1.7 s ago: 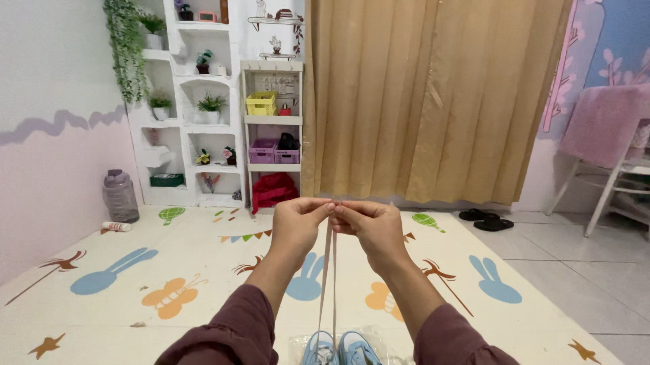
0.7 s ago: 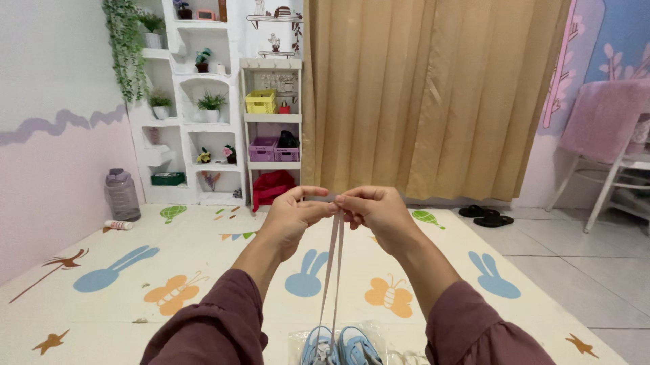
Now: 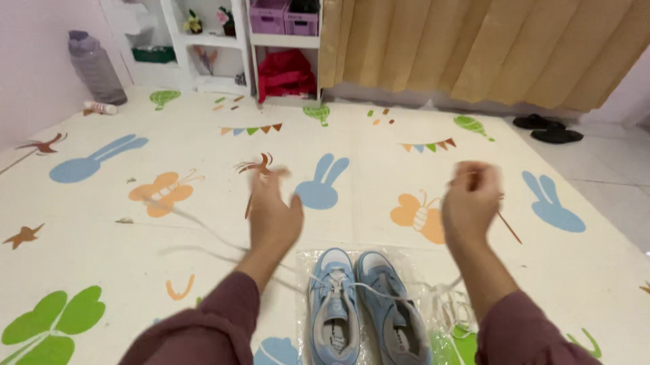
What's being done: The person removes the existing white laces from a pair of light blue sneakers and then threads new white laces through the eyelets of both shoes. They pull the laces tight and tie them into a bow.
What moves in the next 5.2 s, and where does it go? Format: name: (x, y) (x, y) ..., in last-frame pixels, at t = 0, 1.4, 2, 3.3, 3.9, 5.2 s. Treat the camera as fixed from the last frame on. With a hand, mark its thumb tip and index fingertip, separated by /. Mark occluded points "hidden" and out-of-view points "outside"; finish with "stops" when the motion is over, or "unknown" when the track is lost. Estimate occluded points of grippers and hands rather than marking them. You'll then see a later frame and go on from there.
white shoelace: (340, 284) (328, 285) (334, 290) (309, 293) (310, 293) (358, 293)
light blue sneaker: (334, 306) (329, 315) (332, 320) (332, 316) (327, 315) (337, 317)
left hand: (295, 201)/(286, 185) (317, 282)/(320, 285) (299, 280)/(300, 273) (290, 291)/(290, 287) (298, 280)/(295, 296) (352, 270)/(348, 277)
right hand: (456, 174)/(453, 177) (332, 288)/(334, 278) (346, 301)/(364, 293) (339, 317)/(357, 302) (346, 313)/(354, 302) (353, 299)/(358, 300)

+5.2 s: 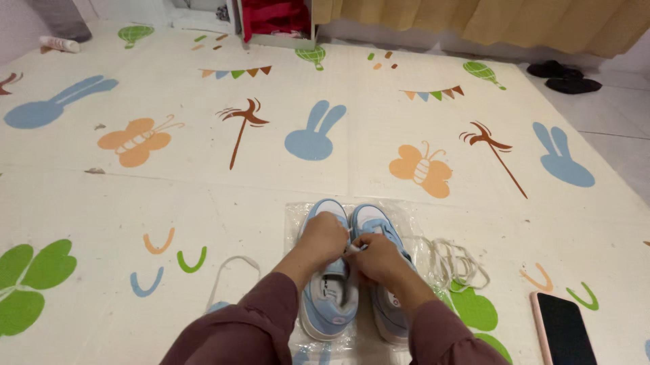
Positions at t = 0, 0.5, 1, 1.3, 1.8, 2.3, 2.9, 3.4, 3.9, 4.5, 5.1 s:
white shoelace: (350, 248) (352, 247) (347, 245) (341, 243) (363, 243) (366, 238) (338, 249) (353, 250) (383, 226) (423, 167) (315, 243)
left hand: (345, 225)/(340, 232) (348, 247)/(337, 238) (345, 242)/(334, 243) (335, 240)/(330, 248) (334, 246)/(329, 255) (338, 243)/(327, 249) (337, 241)/(329, 250) (336, 244)/(325, 244) (333, 243)/(314, 236) (323, 260)/(320, 243) (315, 259)/(314, 242)
right hand: (344, 255)/(350, 255) (359, 253)/(355, 243) (348, 252)/(349, 249) (350, 241)/(346, 249) (415, 213)/(421, 205) (401, 232)/(406, 229) (348, 252)/(350, 248) (380, 249)/(384, 249) (428, 201)/(431, 214) outside/(580, 1) (330, 233)/(324, 228)

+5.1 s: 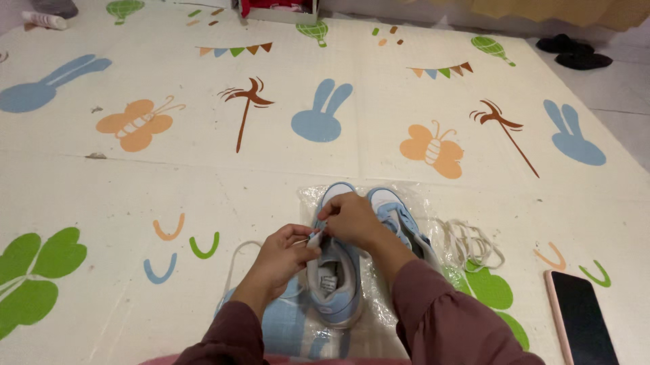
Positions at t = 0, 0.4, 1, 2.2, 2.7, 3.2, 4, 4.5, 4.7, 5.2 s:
white shoelace: (316, 237) (322, 238) (323, 243) (323, 237) (313, 243) (274, 265) (318, 245) (323, 241) (321, 241) (320, 223)
left hand: (317, 254)/(315, 236) (326, 260)/(318, 239) (326, 260)/(315, 242) (331, 251)/(321, 250) (312, 243)/(300, 245) (291, 237)/(272, 218) (305, 258)/(299, 243) (317, 252)/(316, 254) (304, 256)/(303, 256) (307, 206)/(311, 227)
right hand: (331, 227)/(325, 222) (335, 229)/(323, 223) (330, 232)/(324, 233) (330, 236)/(323, 233) (325, 257)/(317, 239) (331, 262)/(360, 219) (341, 261)/(354, 236) (336, 242)/(339, 239) stops

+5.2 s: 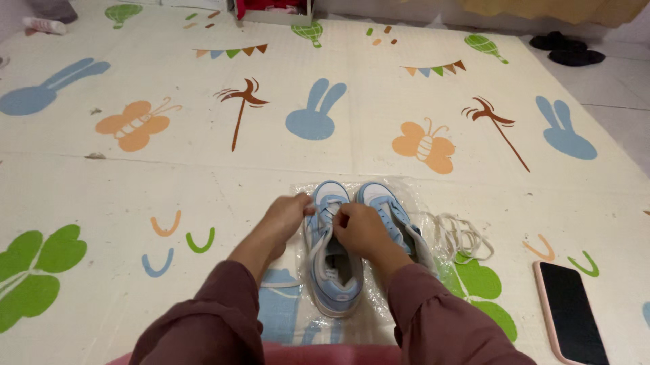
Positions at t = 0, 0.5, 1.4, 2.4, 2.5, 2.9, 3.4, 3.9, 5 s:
white shoelace: (323, 211) (360, 157) (360, 145) (343, 222) (353, 227) (345, 231) (345, 234) (347, 230) (339, 219)
left hand: (310, 195)/(315, 215) (394, 37)/(426, 61) (378, 14)/outside (351, 168)/(354, 168) (350, 220)/(351, 206) (335, 233)/(339, 225) (340, 229)/(344, 229) (342, 227)/(345, 222) (336, 231)/(347, 225)
right hand: (336, 227)/(339, 225) (349, 129)/(338, 114) (380, 32)/(369, 32) (345, 237)/(349, 225) (349, 239)/(350, 232) (347, 240)/(351, 230) (351, 241)/(350, 236) (354, 238)/(351, 233) (344, 229)/(354, 231)

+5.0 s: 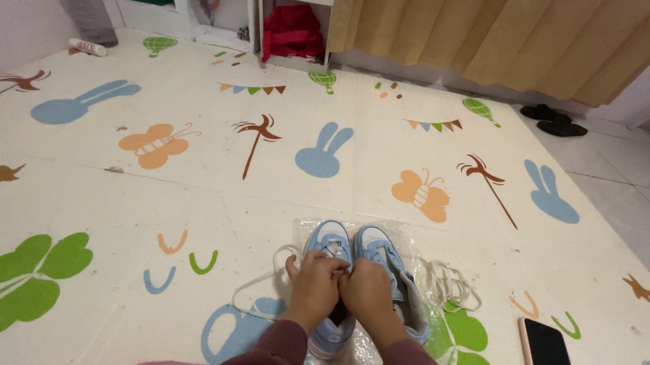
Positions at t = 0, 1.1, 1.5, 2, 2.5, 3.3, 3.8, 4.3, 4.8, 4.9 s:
white shoelace: (340, 262) (339, 269) (334, 259) (393, 247) (355, 254) stops
white shoelace: (448, 284) (448, 284) (448, 284) (448, 284) (448, 284) (448, 287) (463, 239) outside hidden hidden
light blue sneaker: (329, 289) (334, 292) (334, 288) (334, 290) (328, 289) (352, 233) stops
left hand: (338, 274)/(349, 268) (343, 282)/(338, 257) (330, 281)/(325, 268) (323, 288)/(309, 259) (318, 292)/(317, 270) (381, 311)/(373, 265) (466, 247)/(445, 211) outside outside unknown
right hand: (344, 272)/(354, 276) (366, 283)/(371, 290) (360, 274)/(360, 251) (432, 204)/(448, 227) (341, 301)/(347, 286) (444, 291)/(450, 281) (457, 227)/(444, 233) outside unknown

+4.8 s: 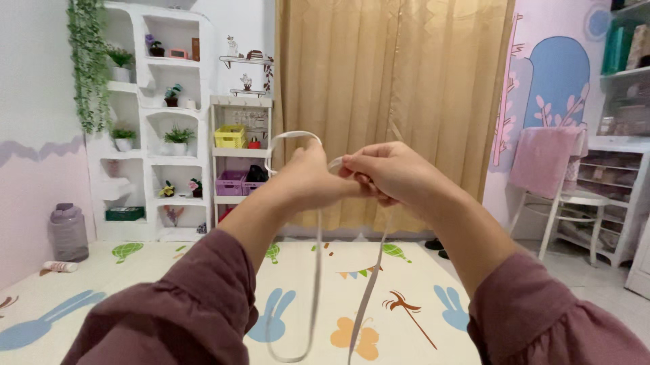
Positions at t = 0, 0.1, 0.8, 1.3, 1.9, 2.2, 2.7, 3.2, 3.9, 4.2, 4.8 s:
white shoelace: (333, 165) (337, 162) (348, 116) (320, 160) (337, 184) (330, 189) (300, 346) (308, 355) outside outside outside
left hand: (369, 192)/(320, 165) (365, 191)/(323, 180) (327, 132)/(323, 159) (310, 146)/(298, 175) (322, 85)/(328, 105) (233, 81)/(233, 109) (303, 357)/outside outside (305, 363)/(310, 363) (290, 330)/(298, 334) (303, 347)/(321, 355)
right hand: (347, 157)/(346, 179) (347, 154)/(348, 174) (374, 130)/(369, 153) (338, 157)/(338, 183) (345, 158)/(329, 175) (360, 179)/(368, 209) (319, 319)/(313, 336) (324, 351)/(316, 360) (323, 362)/outside outside outside

